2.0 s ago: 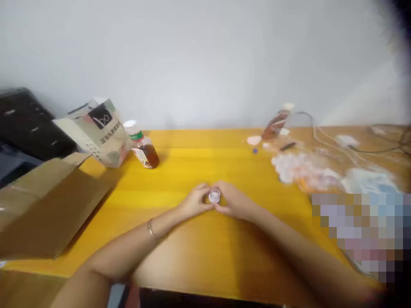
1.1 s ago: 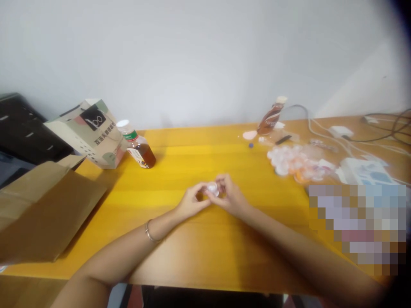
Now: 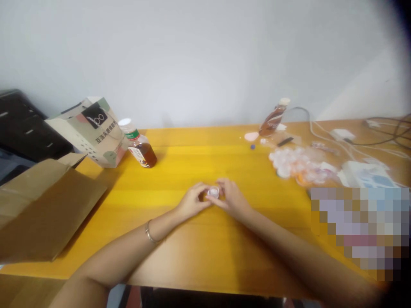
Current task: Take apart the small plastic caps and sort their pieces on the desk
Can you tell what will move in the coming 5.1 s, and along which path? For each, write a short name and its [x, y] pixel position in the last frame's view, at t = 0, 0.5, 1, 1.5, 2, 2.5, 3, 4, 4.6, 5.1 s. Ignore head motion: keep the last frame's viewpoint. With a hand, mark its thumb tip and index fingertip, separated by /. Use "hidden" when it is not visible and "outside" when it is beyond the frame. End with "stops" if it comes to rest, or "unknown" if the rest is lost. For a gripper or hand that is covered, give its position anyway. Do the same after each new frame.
round white plastic cap: [214, 193] [214, 195] [213, 195] [214, 194] [213, 197] [213, 195] [213, 195] [213, 196] [214, 214] [214, 213]
clear plastic cover: [214, 192] [215, 195] [214, 194] [214, 194] [214, 196] [214, 193] [239, 151] stops
small white plastic insert: hidden hidden hidden hidden hidden hidden hidden [218, 193] [221, 182] [211, 177]
left hand: [213, 200]/[215, 191] [210, 200]/[215, 192] [211, 200]/[215, 193] [212, 201]/[215, 192] [213, 201]/[215, 194] [214, 201]/[215, 193] [215, 201]/[216, 193] [216, 201]/[217, 194] [215, 225]/[218, 205] [214, 180]/[215, 175]
right hand: [211, 195]/[214, 184] [211, 199]/[213, 186] [212, 198]/[212, 189] [212, 196]/[212, 188] [212, 199]/[214, 197] [214, 195]/[215, 194] [238, 152]/[239, 147] [219, 195]/[214, 196] [223, 185]/[218, 179] [214, 179]/[214, 179]

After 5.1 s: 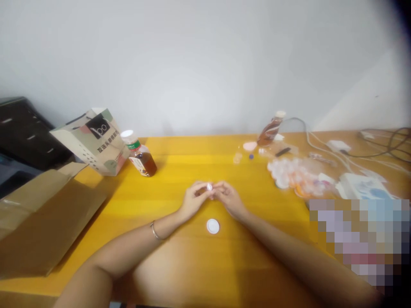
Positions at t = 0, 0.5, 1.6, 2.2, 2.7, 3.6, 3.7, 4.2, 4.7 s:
small white plastic insert: [210, 187] [212, 195] [210, 189] [204, 186] [205, 187] [212, 195] stops
small white patterned piece: hidden hidden [215, 192] [216, 192] [227, 187] stops
left hand: [214, 191]/[214, 185] [209, 199]/[215, 191] [211, 194]/[211, 188] [208, 190]/[209, 188] [208, 190]/[208, 186] [212, 193]/[213, 194] [212, 193]/[214, 194] [214, 193]/[216, 194] [212, 192]/[212, 192]
right hand: [213, 190]/[213, 190] [212, 194]/[210, 193] [216, 195]/[213, 190] [220, 193]/[217, 195] [227, 190]/[227, 191] [215, 197]/[212, 195] [214, 197]/[211, 196] [219, 192]/[219, 198] [217, 191]/[217, 192]

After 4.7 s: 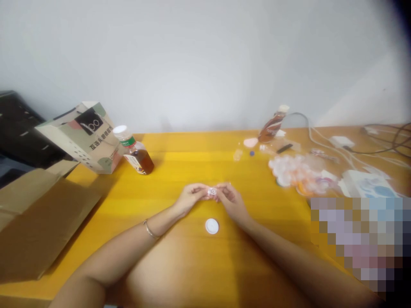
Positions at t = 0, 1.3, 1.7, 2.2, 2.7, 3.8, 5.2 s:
round white plastic cap: [212, 226] [212, 226] [212, 226] [212, 226] [212, 226] [214, 211] [224, 172]
small white plastic insert: [211, 192] [209, 194] [208, 194] [212, 195] [259, 171] [260, 183] [260, 183]
small white patterned piece: hidden [220, 191] [229, 191] stops
left hand: [210, 191]/[211, 190] [211, 191]/[212, 192] [209, 190]/[209, 190] [210, 192]/[209, 192] [215, 218]/[219, 203] [217, 221]/[216, 202] [215, 223]/[219, 197]
right hand: [216, 189]/[216, 191] [223, 191]/[223, 195] [232, 187]/[232, 190] [224, 192]/[227, 188] [262, 170]/[255, 166] [214, 217]/[216, 213] [228, 184]/[229, 182]

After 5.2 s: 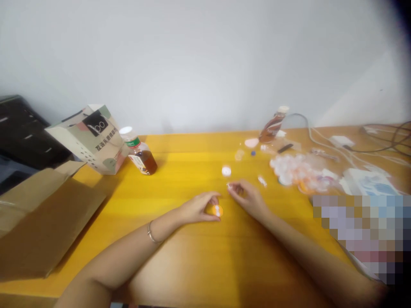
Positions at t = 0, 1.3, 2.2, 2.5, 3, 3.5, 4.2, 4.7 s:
tiny white plastic piece: [218, 213] [219, 215] hidden hidden [221, 216] [220, 218] [200, 199] [200, 199]
left hand: [219, 221]/[222, 196] [211, 204]/[210, 203] [220, 215]/[222, 215] [221, 215]/[221, 215] [221, 216]/[221, 216] [220, 219]/[222, 217] [195, 197]/[194, 197] [199, 198]/[197, 197]
right hand: [231, 183]/[231, 181] [221, 217]/[219, 211] [223, 216]/[219, 211] [223, 216]/[220, 210] [222, 217]/[221, 213] [222, 220]/[219, 215] [221, 219]/[218, 212] [222, 218]/[216, 209]

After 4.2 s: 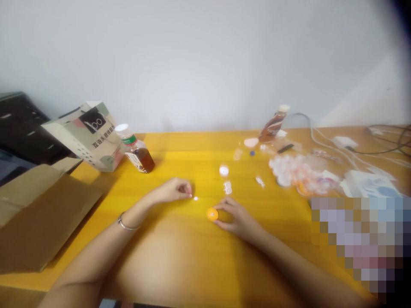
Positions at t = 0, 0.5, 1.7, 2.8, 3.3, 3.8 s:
orange plastic disc: [213, 214] [212, 213] [214, 213] [211, 212] [212, 211] [195, 178]
left hand: [190, 196]/[190, 196] [194, 197]/[193, 196] [208, 214]/[211, 213] [177, 199]/[184, 197] [211, 217]/[212, 206] [195, 184]/[192, 177]
right hand: [216, 219]/[213, 212] [216, 218]/[211, 209] [216, 216]/[211, 208] [216, 216]/[211, 208] [217, 218]/[210, 207] [217, 218]/[212, 201]

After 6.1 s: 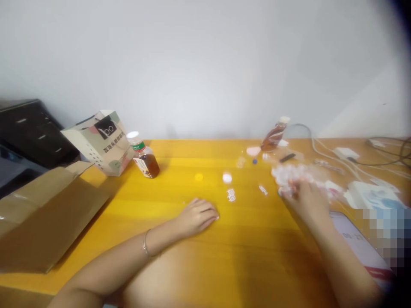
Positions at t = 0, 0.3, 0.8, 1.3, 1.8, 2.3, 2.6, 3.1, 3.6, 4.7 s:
small white plastic ring: [217, 217] [187, 185] [179, 186] stops
grey-white cap with clear cover: hidden [263, 202] [225, 233] [221, 229] [218, 229] stops
left hand: [216, 217]/[218, 217] [187, 185]/[187, 186] [180, 187]/[180, 186] [205, 227]/[204, 206] [218, 239]/[211, 229] [219, 240]/[215, 228] [220, 238]/[216, 228] stops

